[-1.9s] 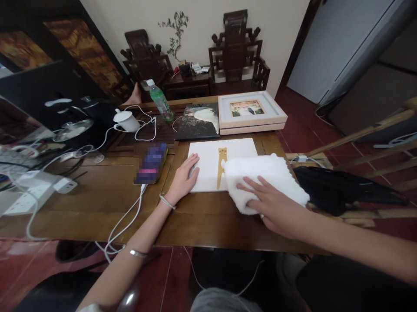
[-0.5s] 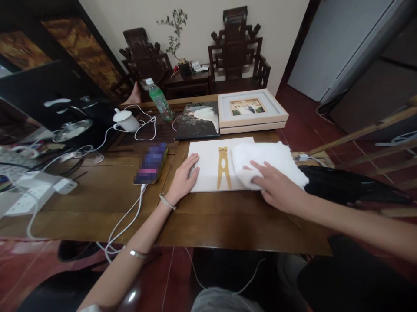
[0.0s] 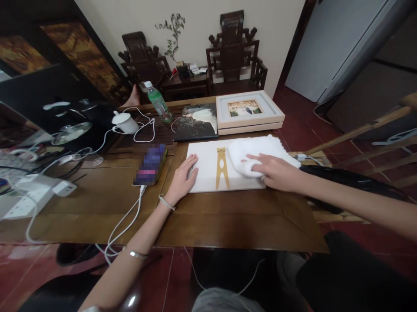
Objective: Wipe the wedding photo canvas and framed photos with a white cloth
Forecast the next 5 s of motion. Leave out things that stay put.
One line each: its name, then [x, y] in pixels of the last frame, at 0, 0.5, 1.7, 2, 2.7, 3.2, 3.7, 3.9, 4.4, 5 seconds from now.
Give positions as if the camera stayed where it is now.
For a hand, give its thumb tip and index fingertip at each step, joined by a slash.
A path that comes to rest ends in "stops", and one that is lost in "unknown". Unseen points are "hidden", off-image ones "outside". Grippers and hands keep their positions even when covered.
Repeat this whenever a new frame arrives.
white cloth: [262, 155] [264, 175] [265, 154] [265, 173] [265, 161] [258, 171] [258, 159] [260, 168] [261, 153] [264, 157]
right hand: [268, 174]/[253, 176] [267, 203]/[248, 202] [267, 176]/[252, 175] [267, 199]/[250, 198] [267, 185]/[251, 185] [261, 193]/[243, 193] [255, 183]/[243, 183] [260, 192]/[246, 192] [262, 174]/[249, 173] [263, 182]/[249, 179]

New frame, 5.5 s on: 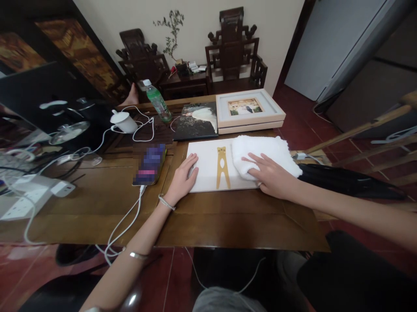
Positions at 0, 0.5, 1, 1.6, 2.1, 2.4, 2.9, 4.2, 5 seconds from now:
white cloth: [265, 157] [265, 157] [264, 157] [264, 151] [267, 182] [257, 148] [255, 177] [231, 169] [210, 169]
right hand: [263, 180]/[249, 177] [262, 181]/[249, 179] [260, 180]/[250, 178] [261, 172]/[249, 168] [268, 210]/[247, 207] [257, 169]/[240, 164] [254, 201]/[233, 197] [219, 194]/[210, 189] [207, 196]/[197, 194]

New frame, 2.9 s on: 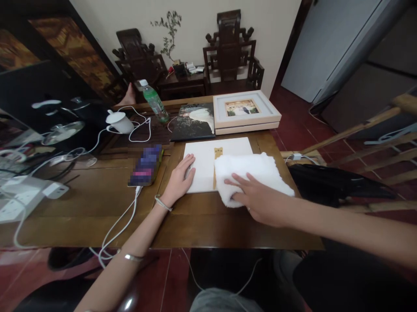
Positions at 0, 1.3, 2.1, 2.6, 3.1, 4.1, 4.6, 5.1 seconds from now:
white cloth: [251, 178] [228, 170] [207, 170] [223, 144] [233, 139] [253, 137] [272, 177] [258, 141]
left hand: [196, 169]/[198, 159] [193, 168]/[198, 158] [176, 160]/[183, 148] [197, 169]/[199, 159] stops
right hand: [250, 201]/[230, 198] [216, 195]/[207, 190] [204, 197]/[194, 195] [219, 159]/[208, 160] [233, 151]/[223, 155] [257, 152]/[246, 154] [273, 198]/[257, 202] [261, 159]/[246, 157]

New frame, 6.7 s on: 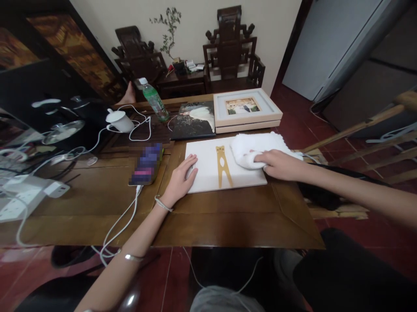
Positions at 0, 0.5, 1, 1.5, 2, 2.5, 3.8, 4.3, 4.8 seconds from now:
white cloth: [263, 149] [266, 164] [256, 144] [271, 177] [254, 153] [245, 166] [230, 166] [224, 159] [226, 179]
right hand: [268, 166]/[256, 169] [268, 185]/[253, 187] [263, 161]/[250, 163] [274, 199]/[258, 203] [248, 171]/[233, 168] [249, 186]/[233, 192] [227, 189]/[211, 187] [224, 176]/[214, 179] [222, 205]/[209, 205]

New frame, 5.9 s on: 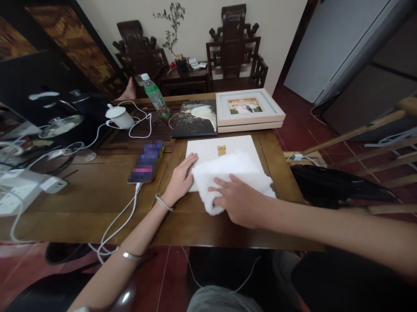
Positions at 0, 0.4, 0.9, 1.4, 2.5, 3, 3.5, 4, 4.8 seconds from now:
white cloth: [231, 179] [232, 141] [239, 179] [233, 153] [232, 176] [229, 170] [232, 170] [234, 152] [233, 158]
right hand: [228, 204]/[215, 205] [230, 155]/[219, 156] [238, 203]/[221, 202] [236, 175]/[222, 175] [234, 203]/[222, 204] [234, 192]/[222, 197] [235, 194]/[224, 197] [237, 174]/[223, 176] [237, 180]/[224, 181]

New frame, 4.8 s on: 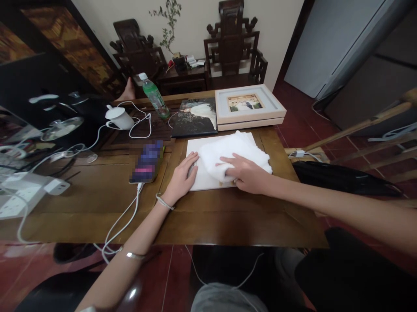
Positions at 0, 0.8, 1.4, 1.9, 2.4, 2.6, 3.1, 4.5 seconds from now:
white cloth: [234, 156] [237, 154] [232, 165] [233, 174] [236, 153] [235, 177] [232, 164] [259, 171]
right hand: [238, 178]/[226, 179] [239, 177]/[225, 177] [235, 187]/[223, 189] [237, 200]/[227, 202] [238, 178]/[225, 179] [238, 204]/[228, 206] [241, 184]/[228, 187] [256, 198]/[244, 195]

